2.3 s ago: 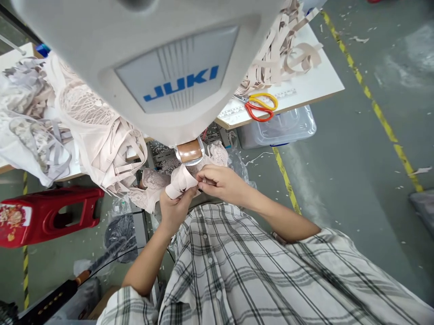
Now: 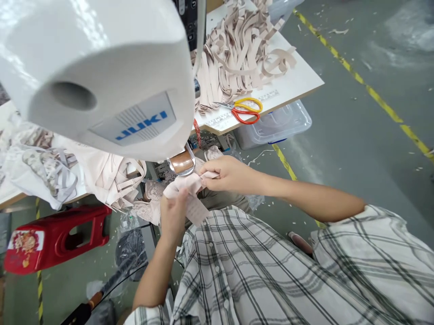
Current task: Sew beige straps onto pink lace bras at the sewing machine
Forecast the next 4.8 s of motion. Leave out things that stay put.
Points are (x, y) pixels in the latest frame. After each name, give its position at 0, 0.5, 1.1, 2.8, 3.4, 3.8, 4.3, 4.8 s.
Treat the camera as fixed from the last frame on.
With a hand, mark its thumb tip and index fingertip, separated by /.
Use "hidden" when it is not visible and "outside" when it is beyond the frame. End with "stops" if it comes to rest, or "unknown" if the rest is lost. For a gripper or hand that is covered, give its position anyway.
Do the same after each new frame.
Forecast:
pink lace bra: (191, 183) (175, 177) (178, 171) (187, 174) (191, 172) (187, 170) (191, 166) (187, 168)
left hand: (184, 188)/(187, 184) (183, 201)/(168, 172) (182, 186)/(183, 165) (188, 178)/(177, 160) (189, 177)/(177, 159) (191, 176)/(176, 157) (194, 177)/(179, 155) (189, 179)/(177, 158)
right hand: (205, 181)/(203, 184) (191, 161)/(195, 166) (188, 161)/(187, 162) unknown

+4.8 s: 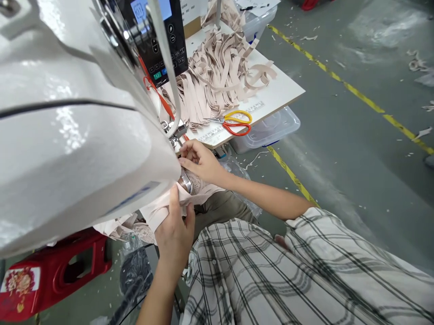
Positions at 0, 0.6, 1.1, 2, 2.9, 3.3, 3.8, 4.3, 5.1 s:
pink lace bra: (184, 195) (198, 200) (197, 201) (195, 201) (189, 212) (186, 213) (180, 211) (178, 214) (197, 206)
red and yellow scissors: (233, 122) (233, 122) (233, 122) (233, 122) (208, 226) (209, 222) (197, 228) (201, 223) (231, 126)
left hand: (188, 205)/(173, 185) (229, 235)/(202, 210) (190, 215)/(194, 232) (182, 209)/(184, 219) (177, 216)/(184, 223) (176, 221)/(180, 228) (170, 217)/(175, 226) (167, 219)/(172, 227) (185, 219)/(190, 223)
right hand: (179, 161)/(180, 152) (204, 197)/(203, 197) (197, 212)/(197, 212) (201, 190)/(195, 188) (220, 226)/(211, 214) (221, 222)/(211, 213) (208, 228)/(197, 215) (213, 223)/(203, 213) (202, 204)/(202, 203)

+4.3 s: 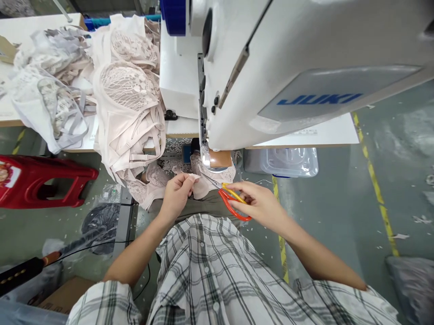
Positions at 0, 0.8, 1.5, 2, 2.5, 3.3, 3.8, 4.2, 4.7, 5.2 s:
pink lace bra: (207, 178) (226, 180) (221, 167) (216, 165) (217, 165) (227, 163) (226, 164) (226, 163) (225, 163) (239, 174)
red and yellow scissors: (228, 195) (293, 129) stops
left hand: (195, 176)/(193, 186) (213, 185)/(213, 191) (238, 200)/(223, 161) (223, 182)/(216, 157) (225, 179)/(216, 156) (224, 179)/(220, 153) (224, 180)/(219, 155) (223, 179)/(218, 155) (222, 179)/(214, 153) (246, 218)/(244, 183)
right hand: (232, 202)/(225, 190) (232, 181)/(228, 182) (238, 155)/(240, 155) (233, 127)/(229, 130) (231, 124)/(227, 129) (237, 125)/(232, 124) (246, 133)/(242, 133) (247, 134)/(243, 135) (246, 139)/(241, 139) (246, 174)/(239, 179)

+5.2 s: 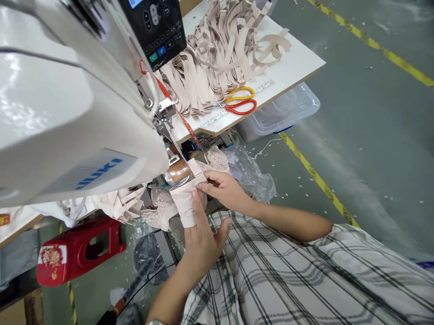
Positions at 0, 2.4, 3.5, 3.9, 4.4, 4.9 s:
pink lace bra: (195, 185) (200, 183) (229, 200) (217, 186) (216, 197) (213, 205)
beige strap: hidden hidden hidden hidden (212, 75) (201, 169)
left hand: (226, 219)/(196, 195) (189, 201)/(185, 195) (201, 185)/(206, 183) (205, 184)/(203, 197) (193, 193)/(201, 182) (203, 190)/(210, 189)
right hand: (197, 185)/(199, 188) (243, 157)/(252, 149) unknown

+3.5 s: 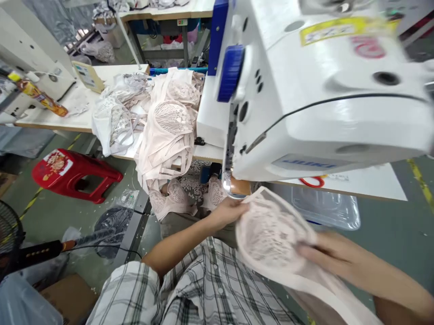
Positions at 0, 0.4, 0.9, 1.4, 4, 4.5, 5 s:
pink lace bra: (271, 237) (269, 218) (290, 227) (279, 230) (259, 209) (263, 209) (264, 210)
beige strap: hidden hidden (345, 138) (286, 196) hidden hidden hidden
left hand: (251, 206)/(252, 207) (260, 208)/(249, 216) (269, 209)/(282, 205) (279, 212)/(278, 216) (254, 184)/(255, 185) stops

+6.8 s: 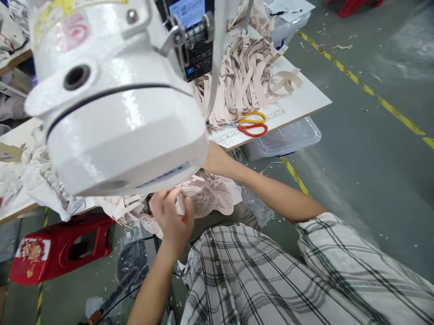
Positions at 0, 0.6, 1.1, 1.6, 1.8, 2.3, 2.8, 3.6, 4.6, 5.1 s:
pink lace bra: (205, 194) (208, 189) (210, 188) (211, 187) (212, 187) (207, 188) (205, 189) (199, 197) (214, 216) (260, 261)
left hand: (189, 198)/(182, 187) (207, 198)/(201, 180) (205, 196)/(199, 178) (206, 195)/(199, 178) (207, 197)/(200, 179) (192, 198)/(182, 184) (172, 190)/(171, 183) (183, 189)/(178, 182) (221, 235)/(227, 226) (256, 250)/(271, 231)

